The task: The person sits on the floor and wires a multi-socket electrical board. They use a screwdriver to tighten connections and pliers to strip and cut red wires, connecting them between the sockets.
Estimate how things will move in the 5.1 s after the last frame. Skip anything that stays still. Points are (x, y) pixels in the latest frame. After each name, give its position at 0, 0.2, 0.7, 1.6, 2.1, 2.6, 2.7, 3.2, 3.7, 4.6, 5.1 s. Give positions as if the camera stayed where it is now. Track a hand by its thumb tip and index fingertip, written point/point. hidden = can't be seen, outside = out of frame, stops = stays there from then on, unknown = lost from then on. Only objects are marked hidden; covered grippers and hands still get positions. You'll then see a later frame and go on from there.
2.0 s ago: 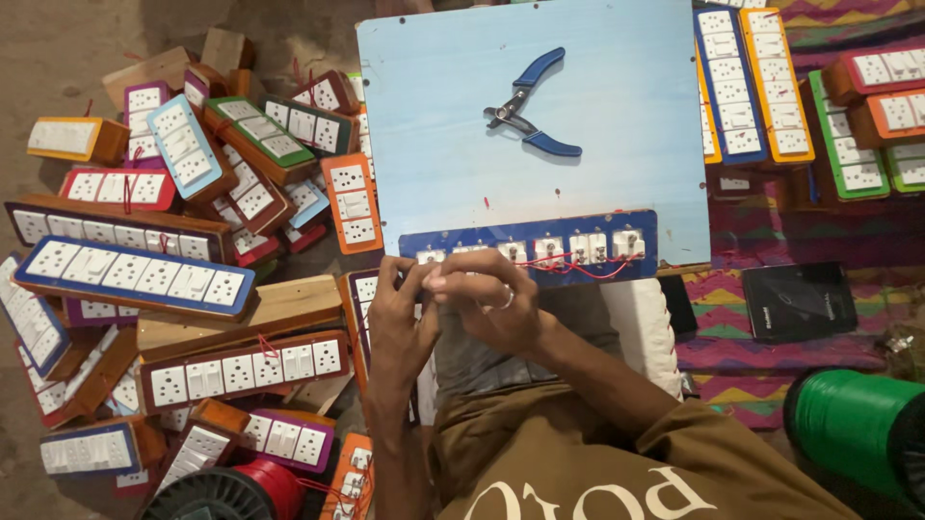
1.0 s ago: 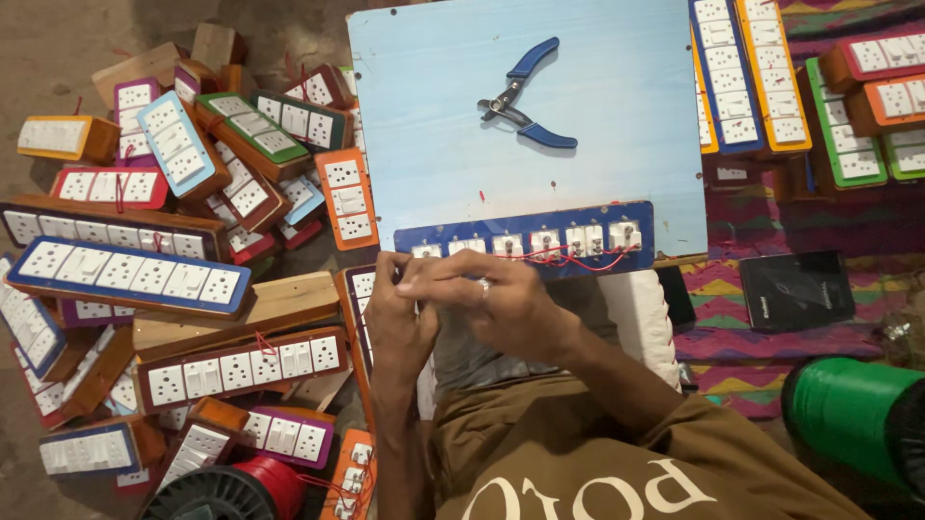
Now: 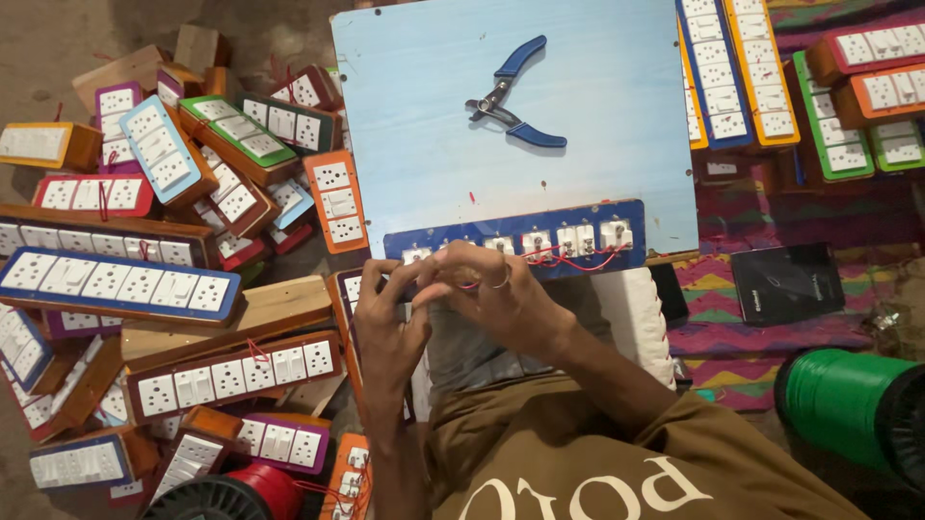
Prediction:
yellow-handled screwdriver: hidden hidden hidden hidden hidden hidden hidden (520, 487) hidden hidden (624, 250)
red wire: hidden hidden hidden hidden hidden hidden (447, 275) (495, 351) (533, 165) (486, 208) (518, 208)
left hand: (426, 296)/(421, 265) (432, 285)/(416, 270) (437, 289)/(416, 275) (431, 286)/(413, 276) (434, 302)/(418, 279) (431, 293)/(414, 275) (421, 304)/(402, 274) (504, 393)/(522, 382) (558, 288)/(546, 271) (299, 447)/(292, 401) (430, 397)/(438, 315)
right hand: (424, 299)/(442, 258) (423, 296)/(443, 267) (429, 298)/(427, 271) (467, 314)/(412, 313) (439, 311)/(420, 291) (448, 296)/(426, 283) (478, 274)/(461, 263) (529, 484)/(503, 471) (559, 173)/(565, 173) (533, 262)/(518, 292) (568, 234)/(564, 260)

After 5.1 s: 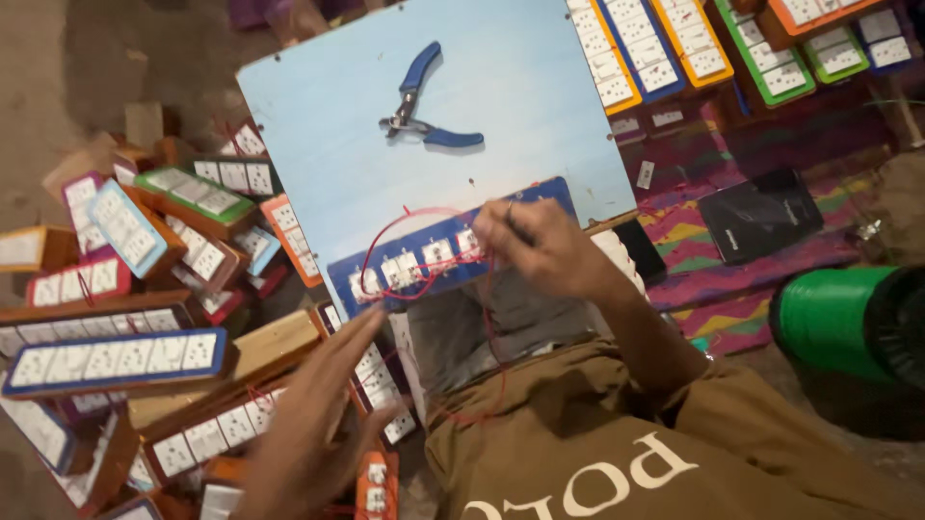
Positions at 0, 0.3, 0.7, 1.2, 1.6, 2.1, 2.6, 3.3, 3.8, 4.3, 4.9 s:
blue-handled wire stripper pliers: (422, 113) (422, 113) (406, 74) (483, 67) (555, 249) (549, 277) (565, 285) (548, 253) (410, 133) stops
yellow-handled screwdriver: (517, 231) (492, 212) (449, 215) (396, 219) (396, 219) (396, 219) (396, 219) (396, 219) (396, 219) (500, 118) (507, 123)
red wire: (426, 211) (419, 190) (420, 156) (427, 160) (427, 148) (441, 147) (406, 176) (393, 178) (376, 191) (412, 211) (413, 208)
left hand: (388, 409)/(376, 330) (485, 278)/(463, 262) (515, 251)/(498, 215) (507, 245)/(498, 214) (506, 240)/(496, 240) (516, 254)/(515, 260) (499, 224)/(505, 219) (517, 256)/(493, 250) (478, 240)/(475, 236) (479, 249)/(482, 231) (479, 248)/(481, 236)
right hand: (478, 225)/(487, 249) (454, 193)/(465, 202) (417, 132)/(408, 128) (485, 91)/(484, 46) (559, 273)/(540, 260) (539, 304)/(529, 252) (551, 292)/(555, 278) (527, 265)/(537, 237) (436, 198)/(422, 176) (517, 131)/(512, 128) (522, 137)/(515, 137)

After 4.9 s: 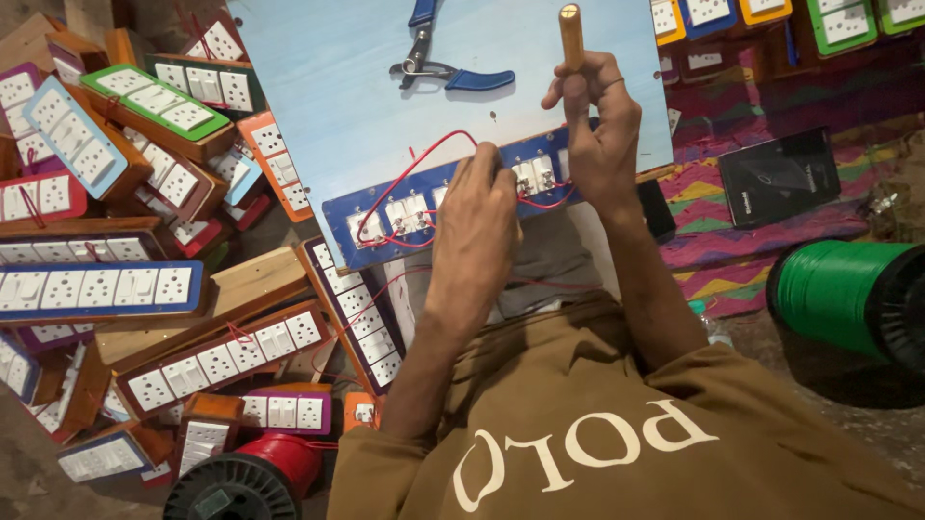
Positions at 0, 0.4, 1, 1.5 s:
yellow-handled screwdriver: (574, 51) (566, 53) (563, 50) (640, 66)
left hand: (502, 203)/(506, 190) (512, 194)/(510, 180) (517, 203)/(524, 143) (519, 185)/(516, 160)
right hand: (571, 74)/(560, 73) (567, 75)/(555, 73) (563, 76)/(554, 75) (585, 93)/(607, 58)

